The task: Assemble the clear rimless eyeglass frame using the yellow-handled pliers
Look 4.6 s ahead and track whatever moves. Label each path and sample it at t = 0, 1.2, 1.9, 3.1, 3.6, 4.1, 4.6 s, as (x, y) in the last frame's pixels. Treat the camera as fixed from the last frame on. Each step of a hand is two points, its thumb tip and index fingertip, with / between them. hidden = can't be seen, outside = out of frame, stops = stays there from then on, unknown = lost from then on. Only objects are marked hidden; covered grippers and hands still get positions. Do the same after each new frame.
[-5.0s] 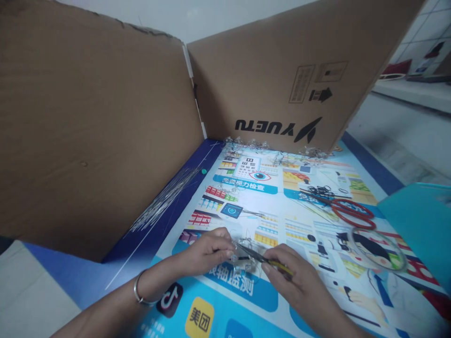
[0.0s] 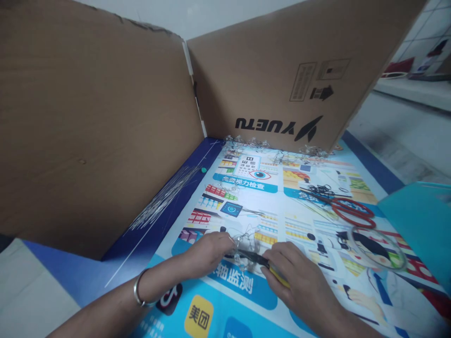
yellow-handled pliers: (266, 264) (269, 276) (280, 276) (274, 264) (271, 269) (271, 274) (261, 267)
wire frame with clear beads: (244, 251) (247, 277) (239, 287) (233, 290) (233, 297) (230, 298) (224, 294)
left hand: (228, 248)/(234, 256) (241, 265)/(238, 281) (233, 272)/(227, 281) (224, 275)/(221, 286) (222, 283)/(219, 289) (220, 283)/(216, 290) (214, 281)/(211, 286)
right hand: (267, 266)/(263, 258) (271, 277)/(264, 269) (281, 278)/(279, 276) (273, 269)/(270, 261) (270, 273)/(265, 269) (271, 276)/(266, 273) (261, 270)/(255, 265)

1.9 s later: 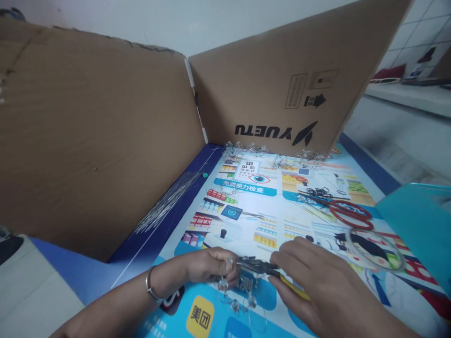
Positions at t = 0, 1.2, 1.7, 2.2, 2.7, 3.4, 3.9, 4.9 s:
yellow-handled pliers: (275, 272) (270, 261) (267, 267) (267, 271) (258, 266) (260, 266) stops
wire frame with clear beads: (237, 284) (232, 287) (232, 294) (229, 295) (223, 291) (224, 285) (223, 280) (223, 276)
left hand: (231, 270)/(226, 279) (223, 272)/(221, 284) (222, 279)/(219, 288) (220, 280)/(217, 288) (214, 278)/(211, 285) (217, 272)/(213, 283) (216, 266)/(211, 278) (219, 262)/(209, 279)
right hand: (275, 274)/(274, 272) (268, 266)/(266, 259) (266, 270)/(262, 267) (267, 273)/(263, 271) (259, 268)/(253, 264) (256, 270)/(253, 267) (259, 267)/(255, 264) (258, 268)/(255, 263)

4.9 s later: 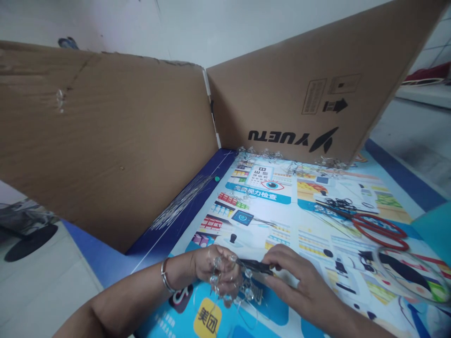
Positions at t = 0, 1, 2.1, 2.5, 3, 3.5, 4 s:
yellow-handled pliers: (271, 270) (270, 271) (272, 270) (272, 271) (272, 268) (278, 256) hidden
wire frame with clear beads: (232, 279) (230, 278) (230, 270) (230, 267) (232, 268) (235, 260) (247, 257)
left hand: (229, 265)/(218, 280) (232, 263)/(223, 279) (229, 262)/(223, 276) (228, 261)/(227, 274) (231, 264)/(226, 276) (232, 251)/(229, 260) (240, 247)/(240, 261)
right hand: (269, 276)/(265, 270) (269, 275)/(265, 266) (269, 275)/(264, 266) (269, 274)/(262, 264) (270, 272)/(262, 265) (279, 262)/(274, 254) (266, 236)/(263, 246)

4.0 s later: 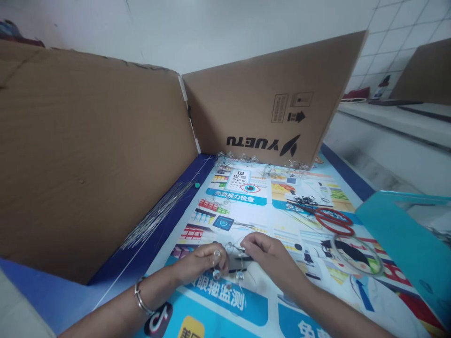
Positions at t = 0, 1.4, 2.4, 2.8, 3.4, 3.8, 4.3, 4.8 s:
wire frame with clear beads: (228, 264) (214, 249) (216, 253) stops
left hand: (220, 255)/(222, 269) (214, 290)/(222, 225) (213, 280)/(219, 229) (211, 244)/(217, 239) (208, 237)/(213, 241) (210, 239)/(214, 244) (209, 249)/(215, 242) (211, 248)/(217, 244)
right hand: (244, 241)/(242, 251) (216, 217)/(223, 228) (218, 229)/(221, 238) (215, 241)/(213, 240) (231, 270)/(229, 255) (230, 264)/(228, 267) (233, 258)/(227, 249) (225, 290)/(223, 245)

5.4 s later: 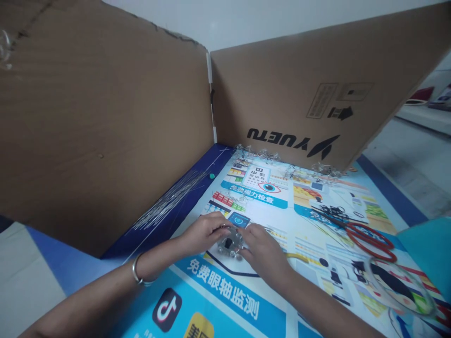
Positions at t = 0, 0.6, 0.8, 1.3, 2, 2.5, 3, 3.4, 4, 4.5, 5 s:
wire frame with clear beads: (231, 244) (228, 242) (223, 242) (219, 242) (231, 245) (230, 250) stops
thin metal wire pin: (258, 226) (258, 226) (258, 226) (253, 227) (262, 231) (264, 233) (272, 230) (272, 235) (273, 230) stops
left hand: (228, 231)/(236, 229) (223, 241)/(231, 225) (219, 244)/(230, 225) (206, 246)/(220, 228) (222, 246)/(224, 237) (238, 222)/(237, 221) (254, 220)/(254, 226) (256, 219)/(259, 225) (267, 226)/(262, 225) stops
right hand: (242, 249)/(237, 233) (259, 245)/(253, 232) (263, 232)/(259, 224) (274, 232)/(267, 236) (285, 234)/(275, 234) (286, 233)/(276, 233) (279, 231)/(274, 236) (272, 229)/(272, 232) (273, 223)/(272, 226) (274, 222)/(272, 227) (270, 226)/(266, 228)

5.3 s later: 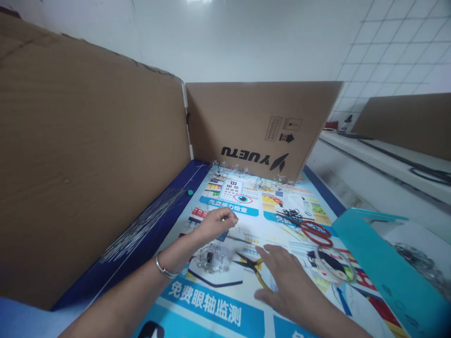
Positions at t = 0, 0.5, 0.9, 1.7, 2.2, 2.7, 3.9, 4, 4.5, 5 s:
yellow-handled pliers: (256, 268) (258, 264) (259, 255) (258, 244) (257, 245) (257, 246) (263, 250) stops
thin metal wire pin: (233, 220) (235, 224) (228, 221) (232, 231) stops
left hand: (237, 221)/(233, 225) (234, 214)/(229, 219) (232, 207)/(233, 215) (233, 213)/(236, 222) (236, 216)/(238, 225) (235, 216)/(238, 225) (244, 215)/(242, 229) (245, 216)/(243, 229) (237, 222)/(235, 231) (236, 222)/(232, 231)
right hand: (260, 288)/(255, 250) (264, 274)/(255, 263) (255, 259)/(254, 249) (258, 248)/(255, 236) (258, 247)/(254, 237) (263, 248)/(255, 239) (259, 250)/(255, 245) (260, 250)/(256, 245) (262, 250)/(259, 243) (262, 249)/(259, 240)

